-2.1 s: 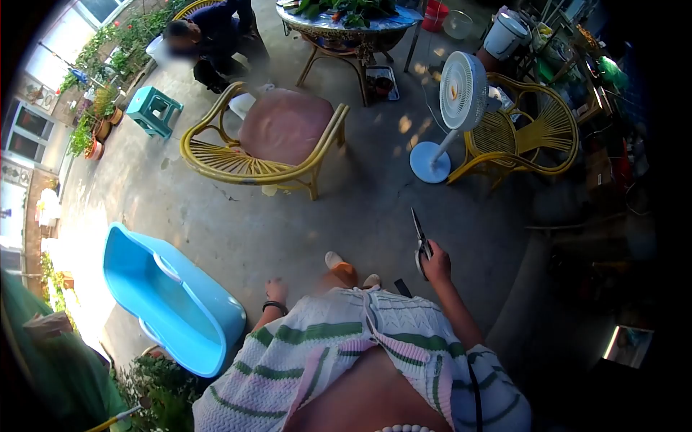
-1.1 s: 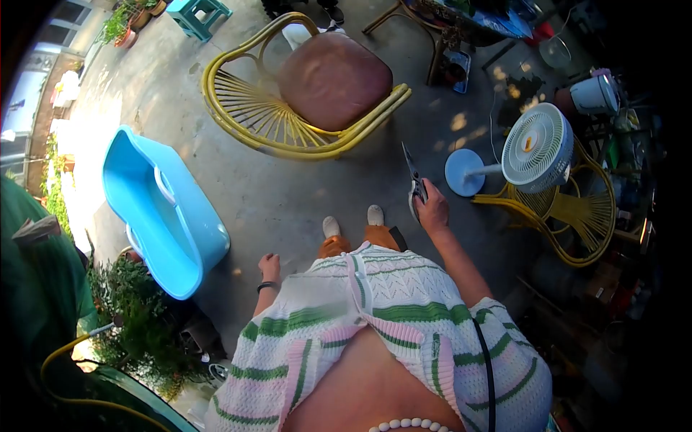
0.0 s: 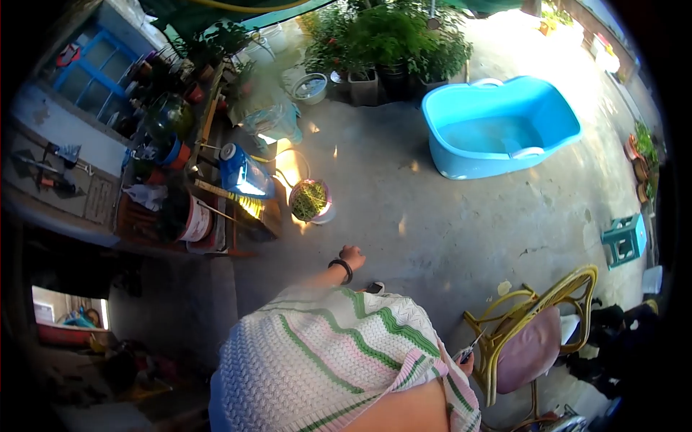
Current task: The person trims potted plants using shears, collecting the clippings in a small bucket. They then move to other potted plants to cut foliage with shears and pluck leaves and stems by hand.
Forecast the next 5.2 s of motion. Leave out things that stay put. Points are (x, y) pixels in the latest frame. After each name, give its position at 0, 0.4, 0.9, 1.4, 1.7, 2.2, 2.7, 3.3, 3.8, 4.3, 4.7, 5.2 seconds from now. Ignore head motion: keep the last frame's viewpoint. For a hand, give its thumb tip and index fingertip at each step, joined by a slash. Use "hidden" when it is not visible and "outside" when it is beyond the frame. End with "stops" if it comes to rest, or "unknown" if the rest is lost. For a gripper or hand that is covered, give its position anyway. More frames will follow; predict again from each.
metal shears: (468, 350) (460, 294) (475, 309) hidden hidden hidden (235, 204) (157, 187) (164, 174) stops
left hand: (362, 258)/(357, 251) (314, 251)/(310, 248) (296, 324)/(291, 324) (307, 312)/(301, 309) (276, 307)/(274, 306) (264, 336)/(263, 337) (227, 305)/(225, 309) (190, 308)/(191, 311) (212, 333)/(214, 337) (190, 299)/(192, 301) (198, 311)/(200, 314) (188, 298)/(190, 301)
right hand: (460, 354)/(471, 350) (454, 305)/(461, 297) (470, 315)/(473, 314) (472, 316)/(472, 325) (420, 290)/(424, 297) (354, 241)/(361, 243) (230, 203)/(235, 201) (158, 188)/(160, 181) (165, 175)/(167, 170) (140, 184)/(138, 181) (132, 171)/(131, 171) (135, 169)/(135, 169)

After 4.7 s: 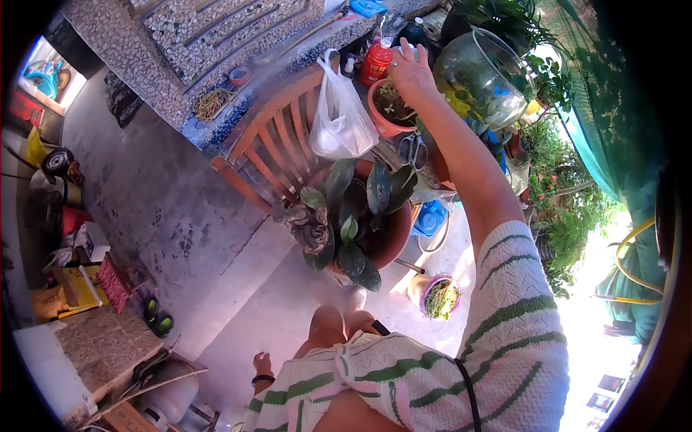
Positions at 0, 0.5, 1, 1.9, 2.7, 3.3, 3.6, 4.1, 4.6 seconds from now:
small bunch of plucked leaves: hidden hidden (393, 52) (432, 98) hidden hidden hidden hidden hidden
left hand: (269, 352)/(265, 350) (268, 335)/(264, 333) (282, 352)/(276, 350) (314, 139)/(323, 129) (401, 72)/(401, 70) (405, 81)/(406, 78) (406, 79)/(406, 76) (408, 79)/(409, 76) (402, 76)/(404, 75)
right hand: (402, 76)/(396, 68) (401, 75)/(399, 73) (401, 55)/(401, 54) (439, 81)/(431, 80) (412, 73)/(401, 72) (412, 82)/(404, 83) (400, 86)/(393, 90) (396, 91)/(389, 93) (405, 80)/(398, 81)

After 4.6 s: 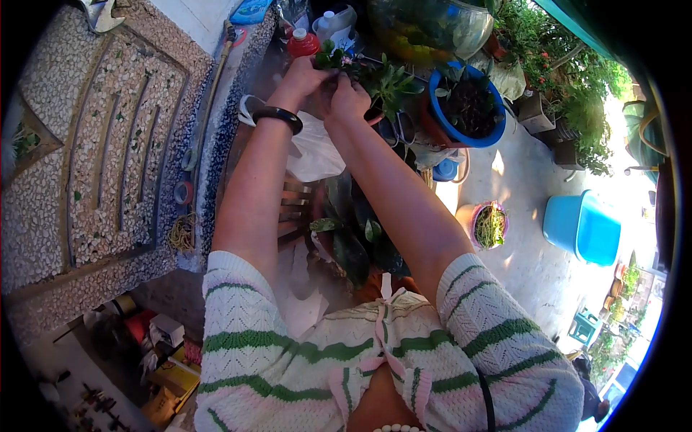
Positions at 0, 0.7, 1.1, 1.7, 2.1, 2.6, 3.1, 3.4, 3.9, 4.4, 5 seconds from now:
small bunch of plucked leaves: hidden hidden (355, 131) (385, 149) (395, 161) (387, 147) (399, 152) (408, 161) (416, 167) (409, 164) (415, 168)
left hand: (336, 70)/(339, 64) (335, 77)/(329, 63) (321, 78)/(323, 75) (345, 76)/(338, 76) (341, 76)/(335, 78) (311, 90)/(317, 97) (335, 111)/(333, 108) (350, 111)/(340, 104) (342, 105)/(339, 103) (315, 99)/(320, 97) (331, 89)/(320, 83)
right hand: (342, 72)/(335, 77) (339, 99)/(334, 106) (353, 111)/(349, 117) (384, 134)/(374, 133) (394, 146)/(385, 146) (390, 130)/(379, 132) (401, 139)/(390, 137) (410, 148)/(398, 145) (419, 154)/(408, 151) (410, 153)/(402, 152) (416, 156)/(409, 153)

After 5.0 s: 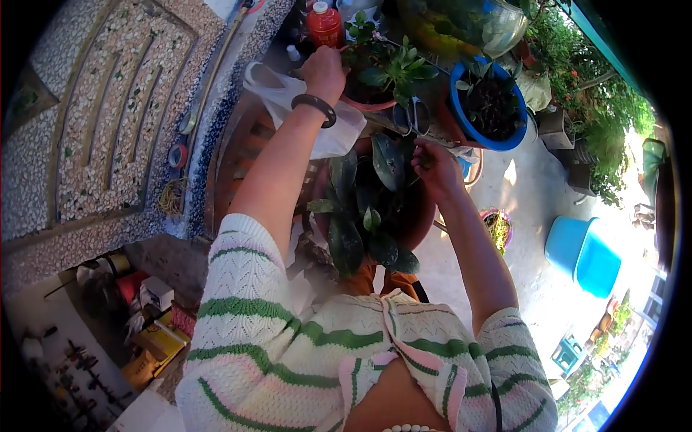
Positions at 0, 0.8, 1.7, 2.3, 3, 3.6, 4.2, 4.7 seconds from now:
small bunch of plucked leaves: (425, 161) (420, 112) hidden hidden hidden hidden hidden hidden
left hand: (346, 66)/(336, 58) (317, 63)/(323, 61) (388, 95)/(402, 68) (391, 114)/(410, 89) (393, 118)/(411, 93) (391, 121)/(406, 94) stops
right hand: (428, 148)/(420, 144) (424, 99)/(415, 87) (403, 104)/(396, 105) (431, 116)/(422, 108) (406, 51)/(404, 53) (396, 55)/(404, 56) (395, 55)/(402, 60) (412, 38)/(411, 45)

